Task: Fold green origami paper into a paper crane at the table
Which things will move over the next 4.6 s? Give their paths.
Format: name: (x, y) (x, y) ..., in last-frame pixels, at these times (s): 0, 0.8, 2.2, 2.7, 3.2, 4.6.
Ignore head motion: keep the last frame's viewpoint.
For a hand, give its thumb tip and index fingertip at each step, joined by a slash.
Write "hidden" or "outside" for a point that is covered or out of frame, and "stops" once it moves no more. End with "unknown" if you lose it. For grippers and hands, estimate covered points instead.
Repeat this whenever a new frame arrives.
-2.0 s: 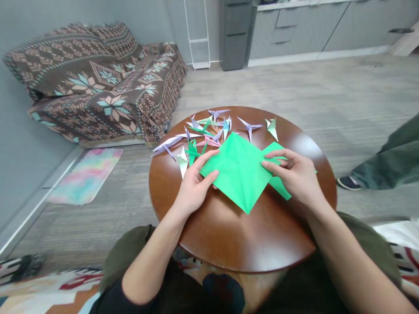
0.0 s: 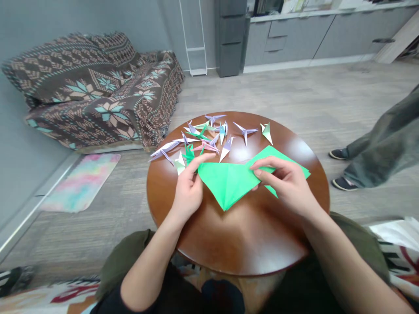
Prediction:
creased green origami paper: (228, 181) (228, 175) (223, 189) (227, 187) (218, 178) (240, 190)
left hand: (209, 169)/(216, 156) (227, 179)/(214, 151) (219, 179)/(212, 189) (222, 178)/(210, 170) (211, 172)/(196, 160) (243, 190)/(240, 194)
right hand: (251, 171)/(253, 170) (242, 186)/(244, 175) (243, 192)/(245, 190) (245, 180)/(263, 178) (250, 177)/(261, 178) (265, 169)/(267, 172)

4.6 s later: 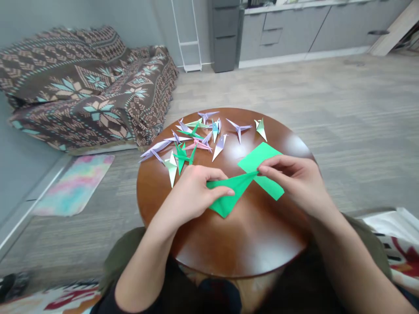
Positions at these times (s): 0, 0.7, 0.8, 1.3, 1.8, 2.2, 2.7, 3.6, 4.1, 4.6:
creased green origami paper: (230, 191) (239, 192) (241, 197) (243, 191) (239, 210) (243, 218) (247, 221) (247, 221) (248, 222) (247, 225)
left hand: (234, 191)/(231, 194) (241, 188)/(243, 193) (244, 193)/(244, 198) (255, 184)/(235, 186) (254, 183)/(242, 190) (254, 184)/(241, 193) (243, 175)/(236, 180) (247, 180)/(237, 185) (247, 181)/(237, 187) (232, 168)/(227, 173)
right hand: (256, 168)/(258, 172) (248, 178)/(255, 182) (253, 170)/(261, 178) (239, 187)/(244, 192) (235, 204)/(240, 208) (233, 199)/(241, 205) (234, 202)/(244, 207) (234, 201)/(240, 205) (235, 202)/(245, 207) (235, 206)/(243, 211)

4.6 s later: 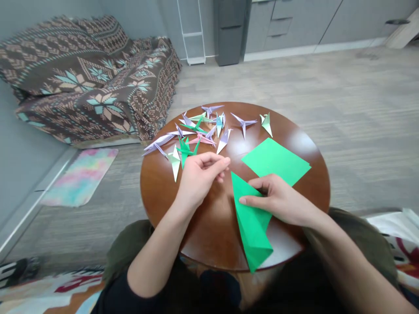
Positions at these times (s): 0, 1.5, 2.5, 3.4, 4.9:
creased green origami paper: (251, 220) (245, 202) (254, 212) (246, 206) (236, 185)
left hand: (237, 163)/(232, 168) (247, 190)/(243, 190) (221, 181)/(222, 182) (244, 188)/(230, 198) (227, 168)/(245, 167)
right hand: (239, 201)/(247, 206) (243, 201)/(244, 202) (248, 211)/(260, 215) (244, 194)/(249, 197) (244, 186)/(247, 190)

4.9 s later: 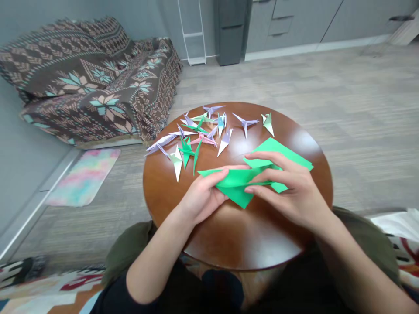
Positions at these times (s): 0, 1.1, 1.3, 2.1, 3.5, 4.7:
creased green origami paper: (238, 185) (253, 181) (258, 185) (254, 194) (252, 199) (249, 199)
left hand: (229, 167)/(247, 167) (232, 172)/(224, 163) (232, 174)/(222, 174) (239, 177)/(229, 171) (241, 183)/(238, 186) (251, 189)/(246, 188)
right hand: (246, 186)/(249, 189) (262, 174)/(270, 177) (265, 176)/(274, 178) (251, 184)/(256, 192) (249, 189)/(256, 198) (243, 191)/(253, 198)

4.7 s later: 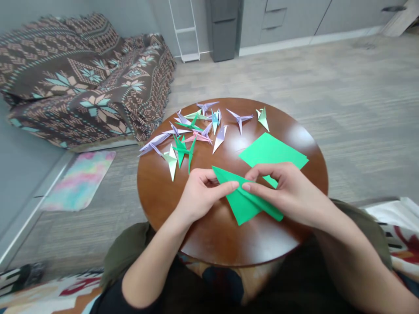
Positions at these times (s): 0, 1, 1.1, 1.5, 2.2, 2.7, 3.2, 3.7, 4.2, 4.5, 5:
creased green origami paper: (244, 196) (240, 196) (239, 197) (244, 208) (250, 214) (255, 216) (238, 190) (233, 174) (235, 184) (231, 181) (233, 169)
left hand: (245, 186)/(240, 185) (248, 196)/(240, 191) (247, 196)/(239, 192) (245, 200)/(230, 202) (230, 192)/(225, 193) (208, 177)/(209, 179) (238, 184)/(237, 183) (222, 168)/(223, 173) (213, 167)/(213, 177) (210, 164)/(207, 172) (216, 173)/(211, 157)
right hand: (237, 188)/(248, 195) (234, 191)/(244, 197) (236, 192)/(244, 197) (239, 194)/(243, 202) (241, 200)/(251, 207) (246, 201)/(255, 208) (241, 182)/(243, 186) (249, 168)/(254, 168) (247, 158)/(263, 168) (248, 157)/(260, 166) (253, 151)/(263, 162)

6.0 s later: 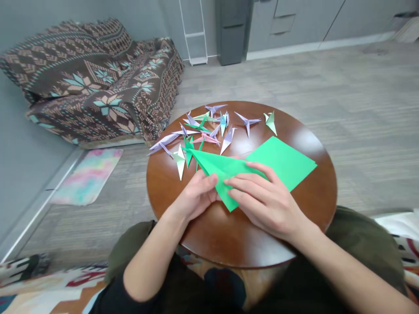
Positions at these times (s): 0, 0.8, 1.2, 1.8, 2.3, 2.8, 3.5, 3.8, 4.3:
creased green origami paper: (226, 174) (232, 165) (223, 170) (229, 176) (237, 196) (235, 208) (235, 204) (240, 197) (242, 198)
left hand: (223, 173)/(236, 172) (236, 192)/(227, 149) (218, 166)/(217, 170) (225, 169)/(206, 129) (244, 187)/(237, 195) (249, 198)/(232, 209) (247, 198)/(234, 207) (245, 191)/(233, 203) (247, 190)/(233, 203)
right hand: (239, 193)/(229, 200) (259, 166)/(258, 164) (253, 174)/(254, 171) (253, 171)/(266, 166) (249, 180)/(261, 173) (253, 184)/(262, 180) (243, 187)/(246, 188) (250, 174)/(258, 180) (247, 177)/(250, 181)

